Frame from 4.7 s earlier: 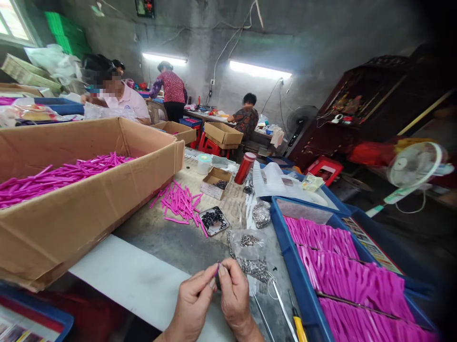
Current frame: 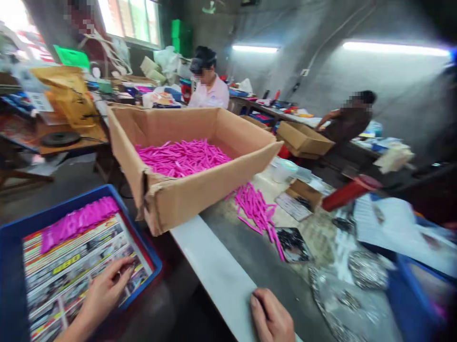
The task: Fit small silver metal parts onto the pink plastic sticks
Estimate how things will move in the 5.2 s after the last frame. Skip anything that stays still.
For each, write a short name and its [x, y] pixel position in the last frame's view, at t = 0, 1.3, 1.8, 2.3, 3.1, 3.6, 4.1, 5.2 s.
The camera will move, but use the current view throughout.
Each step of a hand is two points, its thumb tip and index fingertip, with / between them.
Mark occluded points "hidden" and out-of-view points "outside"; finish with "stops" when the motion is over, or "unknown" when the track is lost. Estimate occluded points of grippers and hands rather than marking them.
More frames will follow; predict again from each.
pink plastic stick: hidden [276, 277] [277, 275] [279, 268] [279, 270] [275, 259] [275, 262] [277, 268]
small black part: hidden hidden hidden hidden hidden [296, 253] [283, 267] [283, 273]
left hand: [133, 268]/[135, 263] [268, 276]/[267, 282] [284, 279]/[274, 269] [286, 267]/[281, 264] [287, 272]/[282, 271] [282, 266]/[279, 266] [283, 269]/[281, 270] [284, 274]/[283, 279]

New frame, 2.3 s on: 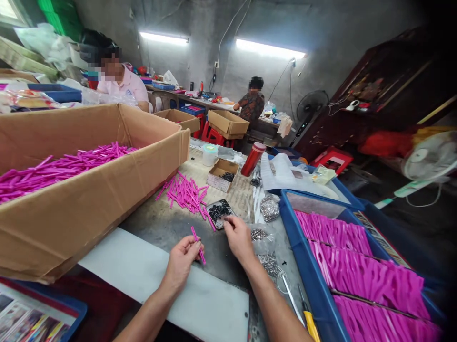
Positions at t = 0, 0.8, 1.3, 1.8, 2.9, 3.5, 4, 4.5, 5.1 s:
small black part: hidden hidden [215, 225] [202, 242] [204, 247] [208, 234] [209, 234] hidden hidden
left hand: [202, 242]/[201, 241] [203, 246]/[203, 246] [200, 242]/[201, 243] [201, 244]/[202, 246] [203, 248]/[205, 252] [203, 246]/[209, 242] [205, 247]/[210, 243] [205, 248]/[210, 252] [204, 246]/[208, 244]
right hand: [227, 222]/[222, 222] [224, 217]/[221, 220] [218, 224]/[218, 230] [205, 242]/[206, 249] [206, 247]/[210, 251] [209, 237]/[207, 239] [208, 236]/[207, 239] [207, 236]/[207, 238] [238, 235]/[236, 233]

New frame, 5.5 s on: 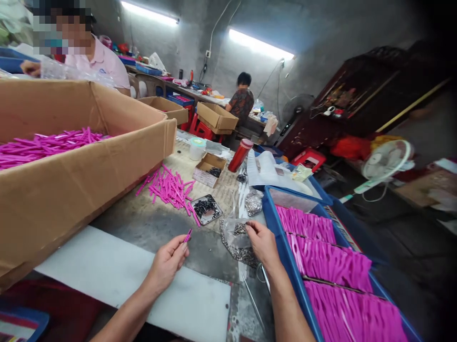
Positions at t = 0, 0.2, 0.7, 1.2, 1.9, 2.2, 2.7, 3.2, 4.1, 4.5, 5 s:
pink plastic stick: [186, 238] [187, 238] [187, 238] [186, 239] [187, 238] [188, 238] [187, 239] [187, 240] [195, 246] [201, 250] [206, 254]
left hand: [188, 244]/[191, 239] [189, 244]/[191, 239] [189, 243]/[191, 238] [190, 244]/[191, 239] [189, 244]/[191, 239] [189, 244]/[192, 240] [189, 245]/[192, 241] [189, 244]/[192, 240] [194, 254]/[198, 239] [202, 260]/[205, 243] [206, 264]/[211, 248]
right hand: [247, 226]/[243, 225] [243, 229]/[239, 232] [239, 230]/[236, 232] [238, 230]/[235, 232] [241, 228]/[236, 231] [231, 247]/[227, 251] [224, 258]/[220, 262] [223, 256]/[219, 258] [220, 253]/[218, 259] [214, 251]/[214, 251] [214, 252]/[214, 254]

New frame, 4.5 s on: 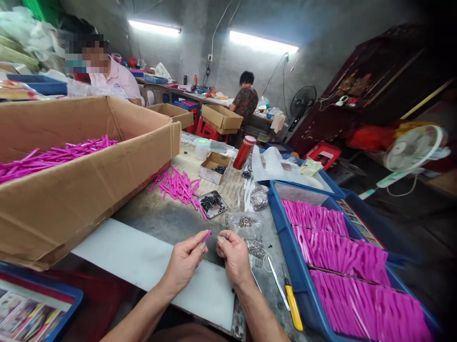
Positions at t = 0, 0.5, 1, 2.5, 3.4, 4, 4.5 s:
pink plastic stick: [206, 237] [211, 239] [212, 241] stops
left hand: [207, 245]/[210, 231] [210, 247]/[215, 235] [210, 248]/[216, 235] [211, 252]/[216, 237] stops

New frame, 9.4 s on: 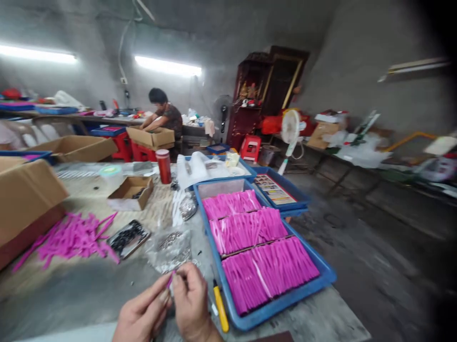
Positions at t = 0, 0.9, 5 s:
pink plastic stick: [169, 281] [137, 292] hidden
left hand: [171, 296]/[173, 279] [129, 310]/[144, 284] unknown
right hand: [177, 277]/[172, 284] [145, 289]/[142, 295] unknown

